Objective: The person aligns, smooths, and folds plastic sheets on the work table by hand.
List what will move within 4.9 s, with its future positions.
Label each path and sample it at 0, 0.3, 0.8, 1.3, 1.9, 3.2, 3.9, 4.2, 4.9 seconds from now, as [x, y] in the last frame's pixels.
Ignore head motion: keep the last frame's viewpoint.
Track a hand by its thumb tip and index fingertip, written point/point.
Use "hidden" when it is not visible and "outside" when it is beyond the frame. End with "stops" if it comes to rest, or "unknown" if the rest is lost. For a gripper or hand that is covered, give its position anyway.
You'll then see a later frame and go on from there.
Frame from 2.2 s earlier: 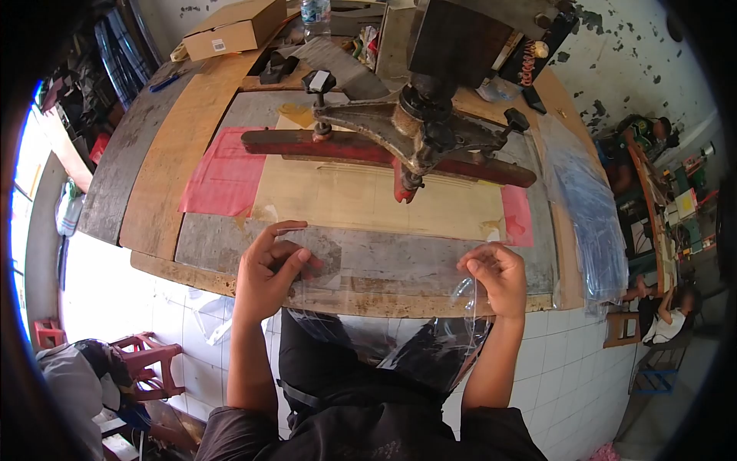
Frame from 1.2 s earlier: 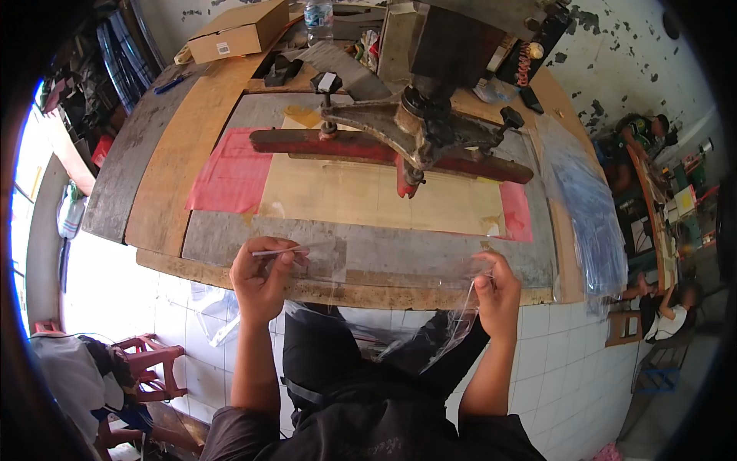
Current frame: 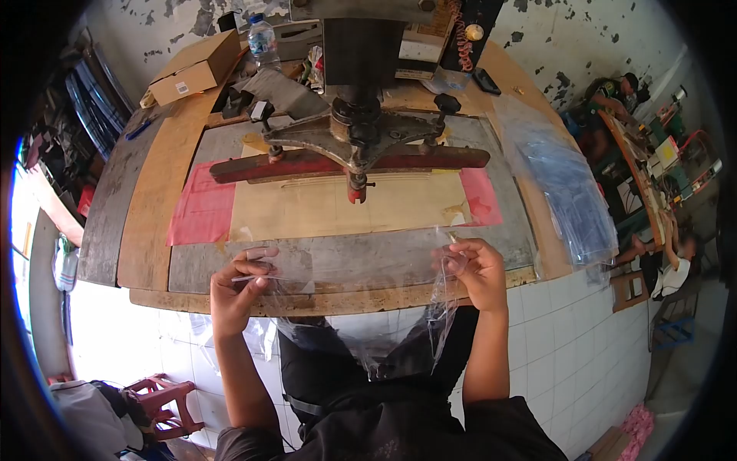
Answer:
clear plastic sheet: [363, 297] [363, 300] [368, 307] [370, 311] [359, 311] [288, 430] [249, 121] [282, 122] [281, 135]
right hand: [449, 263]/[451, 244] [453, 262]/[451, 239] [467, 246]/[473, 233] [466, 244]/[470, 229] [459, 254]/[466, 236] unknown

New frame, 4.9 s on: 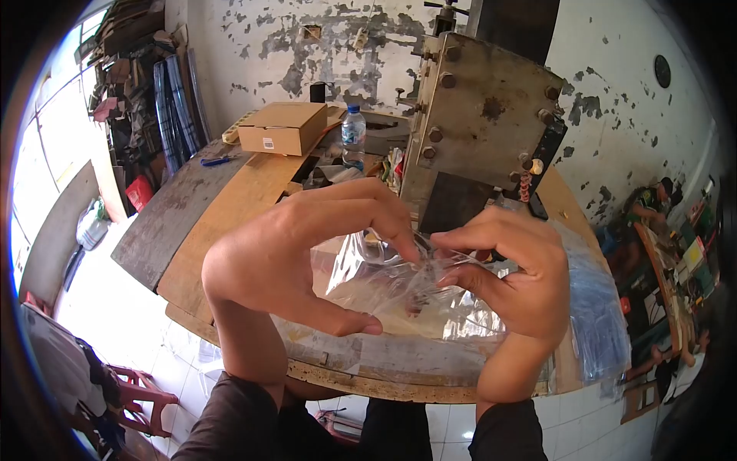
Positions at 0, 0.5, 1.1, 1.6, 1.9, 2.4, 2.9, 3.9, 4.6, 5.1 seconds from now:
clear plastic sheet: [415, 288] [412, 302] [410, 302] [389, 301] [378, 279] [383, 288] [383, 289] [403, 271] [391, 285] [412, 337]
left hand: [365, 324]/[409, 250] [410, 275]/[423, 261] [399, 269]/[409, 257] [398, 269]/[407, 255] [386, 233]/[393, 219] [381, 249]/[387, 238] [389, 253]/[395, 244] [376, 283]/[391, 216] [285, 224]/[315, 162] [373, 263]/[402, 243]
right hand: [439, 282]/[444, 242] [444, 288]/[456, 249] [444, 288]/[449, 249] [445, 294]/[446, 250] [439, 299]/[455, 236] [442, 300]/[451, 248] [425, 280]/[429, 233] [433, 263]/[439, 221] [481, 353]/[472, 332] [462, 431]/[475, 361]

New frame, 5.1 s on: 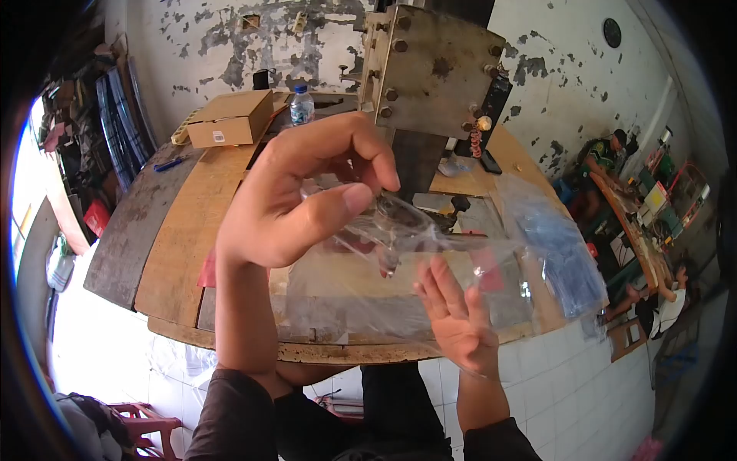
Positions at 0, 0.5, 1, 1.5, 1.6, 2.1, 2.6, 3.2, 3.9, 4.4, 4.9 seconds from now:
clear plastic sheet: [403, 271] [420, 272] [433, 283] [440, 289] [446, 288] [452, 291] [444, 303] [436, 305] [444, 306] [454, 306] [442, 302]
left hand: [358, 199]/[380, 182] [393, 291]/[422, 218] [393, 291]/[434, 231] [404, 311]/[457, 238] [405, 313]/[459, 240] [435, 320]/[463, 233] [446, 283]/[458, 247] [440, 288]/[436, 265] [437, 256]/[436, 245] [452, 265]/[457, 241] [462, 244]/[456, 229]
right hand: [469, 365]/[465, 289] [463, 317]/[444, 260] [503, 317]/[445, 255] [518, 302]/[463, 274] [517, 301]/[467, 272] [525, 287]/[484, 264] [525, 289]/[484, 273] [524, 293]/[485, 263] [542, 310]/[496, 278] [548, 310]/[491, 272] [549, 301]/[499, 243]

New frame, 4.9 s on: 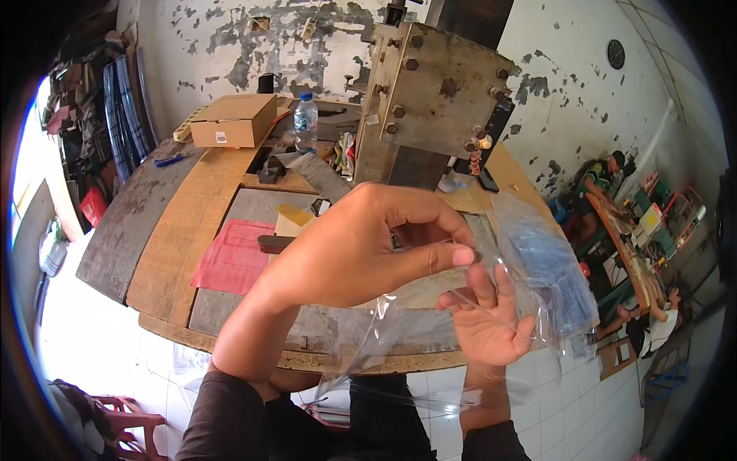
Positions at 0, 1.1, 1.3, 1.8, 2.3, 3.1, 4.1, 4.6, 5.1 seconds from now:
clear plastic sheet: [438, 317] [419, 293] [429, 294] [418, 276] [445, 310] [403, 376] [366, 360] stops
left hand: [460, 263]/[455, 248] [446, 245]/[434, 224] [450, 276]/[450, 196] [416, 265]/[408, 217] [429, 297]/[425, 261] [288, 320]/[265, 283] [306, 320]/[305, 304] [303, 315]/[303, 303] [302, 315]/[301, 304]
right hand: [541, 319]/[495, 262] [516, 383]/[532, 310] [439, 289]/[451, 241] [477, 268]/[488, 230] [504, 254]/[508, 234] [526, 293]/[509, 286] [442, 314]/[440, 309] stops

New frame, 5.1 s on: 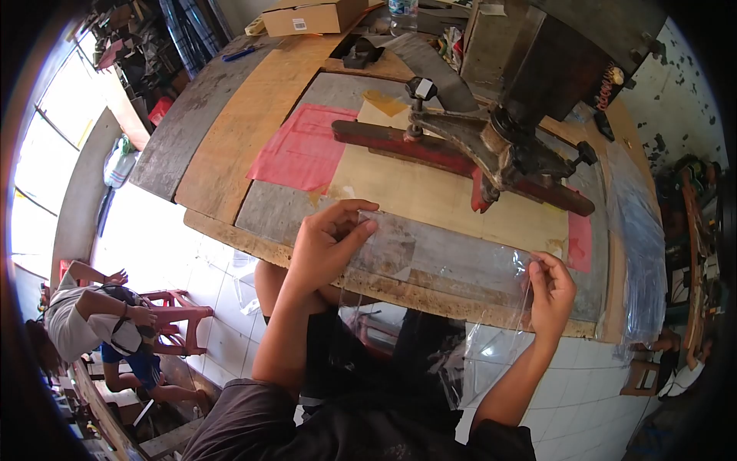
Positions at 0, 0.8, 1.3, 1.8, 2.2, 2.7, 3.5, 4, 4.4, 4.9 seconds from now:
clear plastic sheet: [433, 302] [433, 306] [431, 306] [431, 308] [433, 304] [432, 304] [438, 303] [448, 307] [464, 314] [457, 304]
left hand: [372, 226]/[373, 211] [373, 231]/[371, 213] [373, 229]/[371, 210] [373, 231]/[370, 211] [374, 233]/[368, 210] [370, 231]/[367, 213] [373, 230]/[368, 209] [378, 243]/[373, 224] [397, 250]/[405, 236] [438, 313]/[426, 265]
right hand: [533, 263]/[533, 254] [530, 263]/[531, 256] [529, 264]/[531, 256] [530, 264]/[531, 256] [530, 264]/[531, 255] [531, 265]/[532, 255] [533, 265]/[534, 256] [535, 270]/[539, 260] [547, 282]/[554, 272] [518, 313]/[533, 285]

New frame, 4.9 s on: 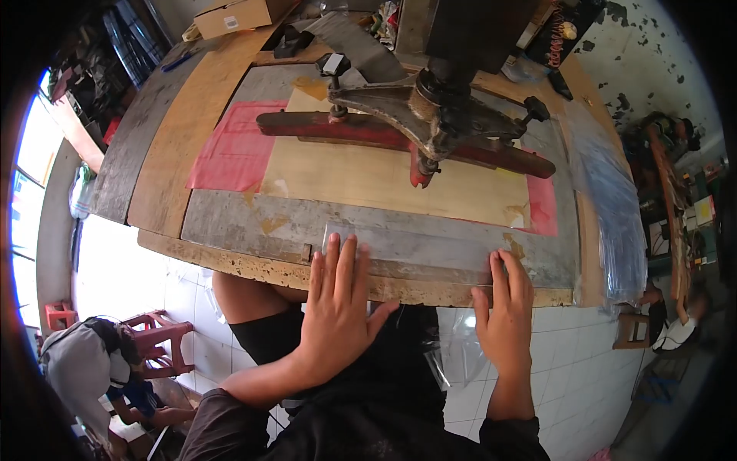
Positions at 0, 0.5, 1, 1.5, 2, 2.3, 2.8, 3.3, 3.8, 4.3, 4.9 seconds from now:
clear plastic sheet: [409, 288] [409, 281] [411, 282] [413, 283] [413, 285] [415, 286] [414, 285] [415, 285] [416, 285] [422, 290] [438, 350]
left hand: [389, 300]/[367, 251] [404, 309]/[386, 251] [406, 313]/[394, 254] [396, 307]/[394, 255] [392, 305]/[388, 256] [390, 308]/[388, 257] [417, 306]/[401, 253] [428, 313]/[416, 254] [429, 311]/[418, 255] [425, 309]/[419, 255] [444, 365]/[444, 308]
right hand: [480, 290]/[493, 258] [467, 297]/[479, 256] [466, 296]/[479, 257] [415, 310]/[426, 264] [479, 301]/[488, 264] [477, 300]/[497, 257] [466, 298]/[491, 254] [464, 299]/[485, 254] [464, 298]/[486, 253] [509, 290]/[529, 273] [484, 346]/[500, 331]

